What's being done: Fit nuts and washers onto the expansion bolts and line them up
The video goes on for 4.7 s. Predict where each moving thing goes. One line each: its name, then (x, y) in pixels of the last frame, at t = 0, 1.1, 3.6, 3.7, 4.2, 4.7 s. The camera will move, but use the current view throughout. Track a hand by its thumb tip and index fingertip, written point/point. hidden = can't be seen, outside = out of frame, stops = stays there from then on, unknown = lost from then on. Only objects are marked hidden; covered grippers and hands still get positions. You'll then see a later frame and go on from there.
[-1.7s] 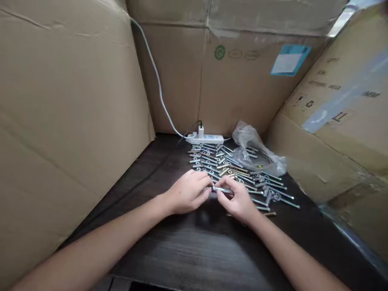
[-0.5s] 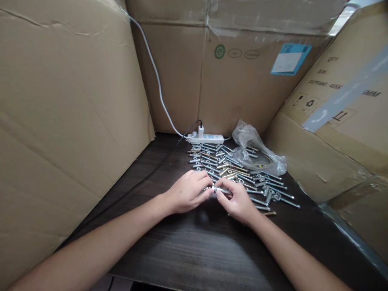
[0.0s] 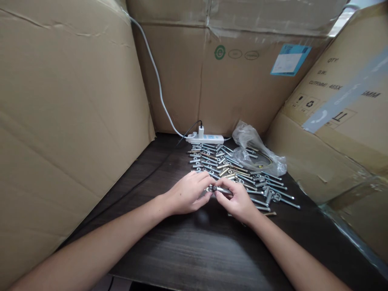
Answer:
silver expansion bolt: (221, 190) (220, 191) (216, 187) (217, 187) (218, 187) (256, 158)
left hand: (211, 193)/(215, 190) (214, 193)/(213, 192) (211, 191)/(210, 188) (212, 192)/(211, 189) (212, 190)/(214, 184) (199, 178)/(203, 181)

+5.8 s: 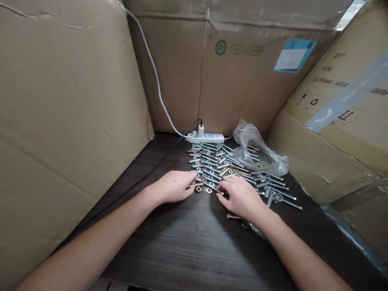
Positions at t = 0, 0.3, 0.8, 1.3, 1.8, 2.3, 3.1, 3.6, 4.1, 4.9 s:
short brass expansion bolt: (215, 190) (213, 187) (212, 180) (212, 185) (210, 182) (216, 183) (215, 184) (216, 183) (219, 181) (217, 176)
short brass sleeve: (196, 184) (198, 186) (202, 176) (209, 184) (210, 182) hidden hidden hidden hidden hidden
small flat washer: (209, 190) (209, 190) (209, 190) (209, 190) (209, 190) (209, 190) (208, 193) (208, 196) (208, 187) (208, 172)
left hand: (194, 186)/(191, 187) (192, 186)/(192, 186) (197, 178)/(201, 176) (208, 187)/(213, 185) (204, 180)/(205, 183) (204, 190)/(202, 190) (208, 196)/(205, 195) (209, 200)/(206, 197) (216, 286)/(216, 283) (211, 172)/(210, 179)
right hand: (219, 192)/(220, 192) (220, 190)/(221, 192) (221, 185)/(219, 183) (214, 189)/(209, 186) (216, 188)/(210, 183) (219, 183)/(220, 189) (219, 185)/(220, 189) (220, 183)/(222, 186) (222, 181)/(223, 185) (219, 180)/(219, 183)

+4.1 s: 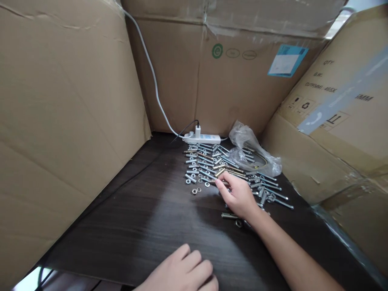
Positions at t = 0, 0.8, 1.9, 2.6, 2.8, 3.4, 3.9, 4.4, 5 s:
small flat washer: (204, 188) (204, 173) (212, 183) stops
small split lock washer: (199, 190) (199, 190) (199, 190) (200, 193) (200, 192) (207, 182) (209, 183) stops
left hand: (209, 285)/(210, 282) (206, 173)/(205, 180) (205, 183)/(206, 185) (199, 193)/(200, 193) (199, 194)/(200, 193) (206, 182)/(209, 183) (208, 182)/(209, 187) (210, 184)/(210, 188) (193, 196)/(195, 192)
right hand: (217, 181)/(218, 186) (214, 181)/(214, 183) (213, 190)/(211, 182) stops

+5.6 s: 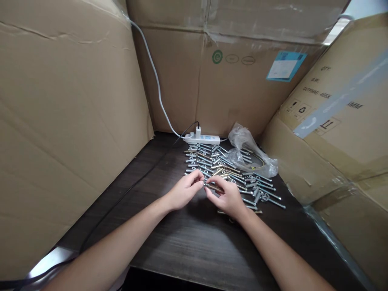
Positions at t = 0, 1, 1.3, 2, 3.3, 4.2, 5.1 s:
short brass expansion bolt: (213, 187) (213, 187) (212, 187) (214, 188) (213, 187) (214, 188) (220, 174)
short brass sleeve: (215, 188) (214, 188) (214, 188) (215, 189) (216, 187) (216, 189) (222, 174)
right hand: (207, 190)/(207, 185) (206, 192)/(208, 186) (205, 191)/(208, 186) (208, 191)/(208, 186) (208, 191)/(210, 185) (208, 191)/(209, 187) (225, 175)/(224, 177)

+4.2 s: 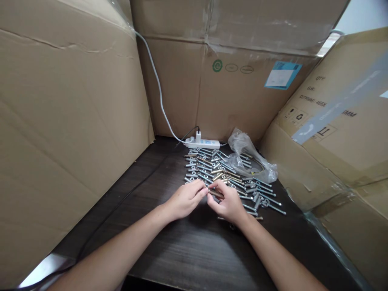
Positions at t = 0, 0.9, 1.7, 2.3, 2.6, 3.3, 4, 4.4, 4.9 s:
short brass expansion bolt: (215, 193) (221, 179) (245, 164) hidden hidden hidden hidden hidden hidden
short brass sleeve: (217, 194) (223, 179) (246, 164) hidden hidden hidden hidden hidden hidden
long brass expansion bolt: (258, 218) (258, 218) (258, 218) (250, 220) (248, 221) (225, 178) (232, 178) (224, 180) (218, 182)
long brass sleeve: (222, 218) (222, 218) (222, 218) (227, 218) (227, 218) (210, 180) (215, 184) (212, 184) (223, 181)
left hand: (207, 189)/(204, 197) (204, 188)/(206, 186) (205, 189)/(206, 194) (219, 217)/(220, 215) (222, 223)/(220, 219) (207, 185)/(205, 186) (210, 188)/(207, 187) (210, 189)/(206, 184) (205, 191)/(204, 188)
right hand: (208, 196)/(210, 192) (225, 180)/(224, 182) (245, 166)/(243, 165) (262, 223)/(257, 220) (258, 223)/(255, 223) (235, 178)/(232, 176) (243, 178)/(240, 173) (238, 177)/(235, 174) (235, 178)/(233, 175)

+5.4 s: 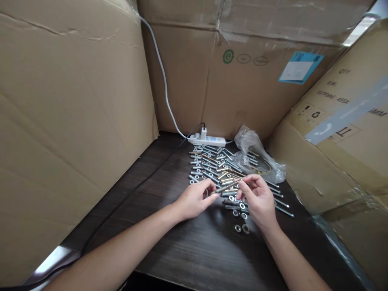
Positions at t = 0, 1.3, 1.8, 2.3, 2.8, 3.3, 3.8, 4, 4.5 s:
long brass expansion bolt: (229, 186) (216, 184) (216, 185) (209, 186) (209, 185) (212, 187) (213, 188) (212, 188) (216, 190)
long brass sleeve: (233, 184) (220, 180) (220, 180) (209, 180) (208, 180) (211, 182) (211, 184) (211, 183) (215, 187)
large brass flat washer: (246, 229) (247, 228) (249, 261) (249, 280) (214, 197) stops
left hand: (217, 196)/(215, 195) (215, 190)/(214, 190) (215, 190)/(214, 190) (214, 183)/(210, 185) (214, 182)/(209, 184) (216, 184)/(211, 186) (218, 190)/(213, 190) (218, 192)/(214, 183) (216, 202)/(220, 177)
right hand: (239, 182)/(243, 182) (253, 234)/(248, 231) outside/(250, 265) (257, 286)/(250, 287) (217, 200)/(213, 199) (221, 202)/(216, 201) (221, 200)/(218, 200) (220, 201)/(216, 201) (222, 201)/(220, 201)

